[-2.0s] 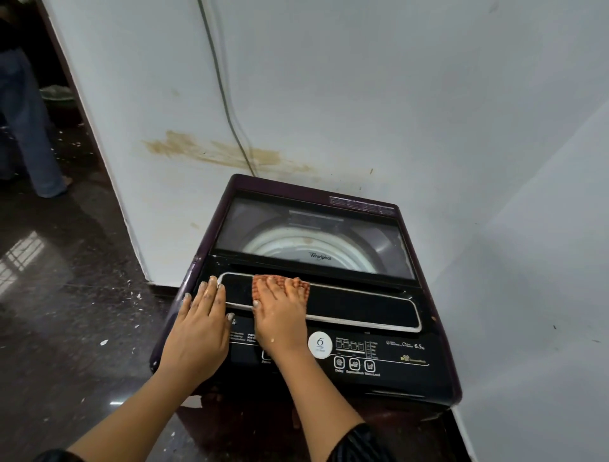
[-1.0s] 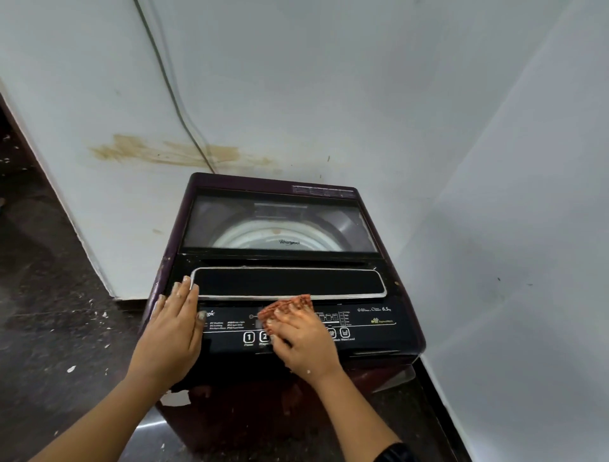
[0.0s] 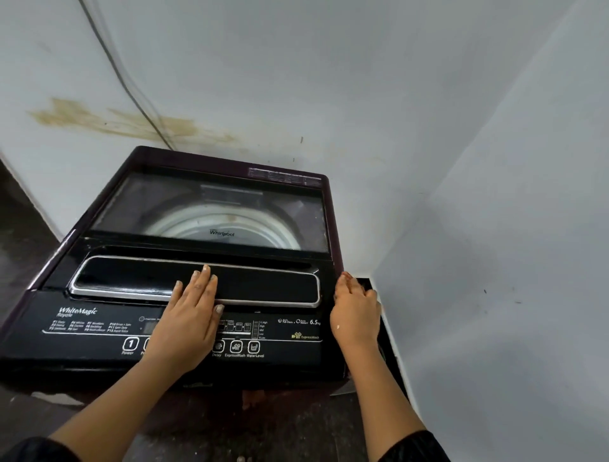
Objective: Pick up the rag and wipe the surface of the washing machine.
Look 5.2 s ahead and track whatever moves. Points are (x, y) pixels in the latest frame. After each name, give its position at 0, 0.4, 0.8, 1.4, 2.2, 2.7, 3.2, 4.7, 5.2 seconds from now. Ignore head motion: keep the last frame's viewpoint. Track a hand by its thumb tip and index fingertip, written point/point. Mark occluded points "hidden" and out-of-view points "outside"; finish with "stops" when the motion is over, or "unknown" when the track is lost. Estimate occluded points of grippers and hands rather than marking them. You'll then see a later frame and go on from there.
red-orange checkered rag: (344, 280) (359, 354) (338, 379) (311, 396) (235, 385) (166, 380) (83, 381) (325, 403) (274, 410)
left hand: (223, 301)/(211, 278) (177, 373)/(173, 332) (131, 432)/(133, 381) (182, 412)/(158, 391) (109, 423)/(82, 396) (74, 442)/(45, 419) (28, 447)/(6, 418) (144, 411)/(133, 383) (156, 405)/(138, 380)
right hand: (348, 297)/(347, 277) (360, 373)/(359, 346) (337, 396)/(346, 373) (289, 395)/(310, 379) (213, 390)/(208, 378) (143, 389)/(138, 373) (84, 394)/(48, 390) (309, 405)/(331, 390) (253, 407)/(263, 396)

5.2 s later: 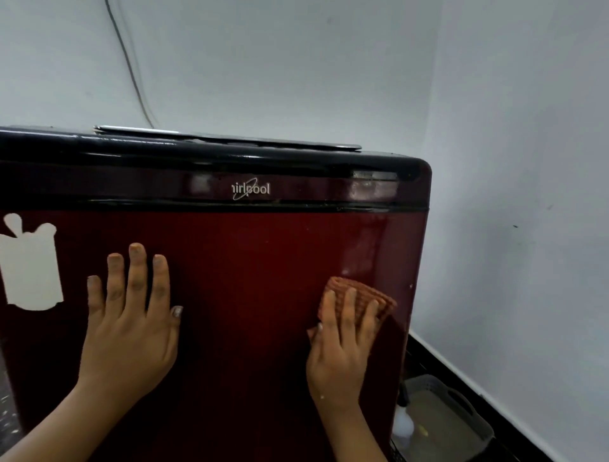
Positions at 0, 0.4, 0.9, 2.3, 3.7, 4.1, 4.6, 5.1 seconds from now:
red-orange checkered rag: (354, 306) (270, 308) (118, 361) (343, 401) outside outside outside outside
left hand: (178, 307)/(154, 258) (168, 311)/(152, 261) (41, 354)/(39, 302) (223, 415)/(206, 371) outside/(104, 453) outside outside outside
right hand: (323, 320)/(333, 285) (238, 330)/(234, 296) (82, 396)/(63, 360) (311, 417)/(317, 390) outside outside outside outside

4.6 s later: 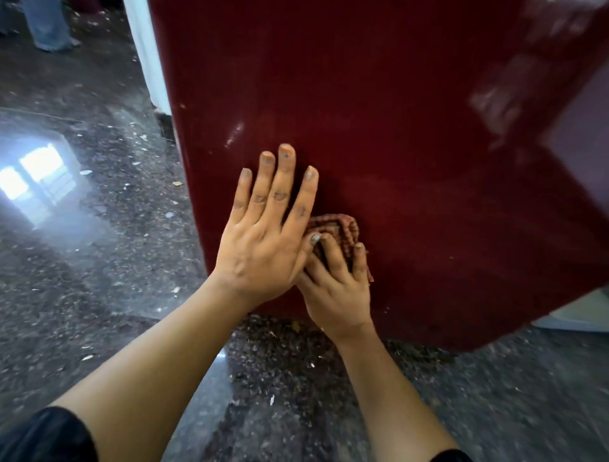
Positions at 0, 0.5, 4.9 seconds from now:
red-orange checkered rag: (334, 240) (506, 285) hidden
left hand: (314, 222)/(303, 160) (389, 249)/(405, 197) unknown
right hand: (297, 265)/(286, 244) (452, 286)/(473, 263) unknown

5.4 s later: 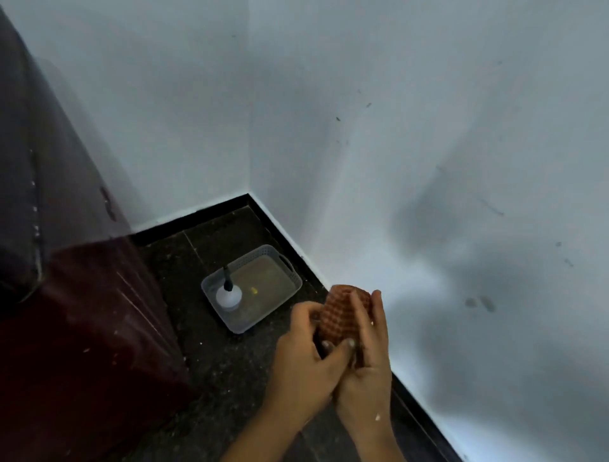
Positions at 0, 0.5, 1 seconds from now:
red-orange checkered rag: (343, 316) (287, 281) (281, 305)
left hand: (355, 335)/(340, 316) (281, 293)/(281, 277) (278, 307)/(269, 304)

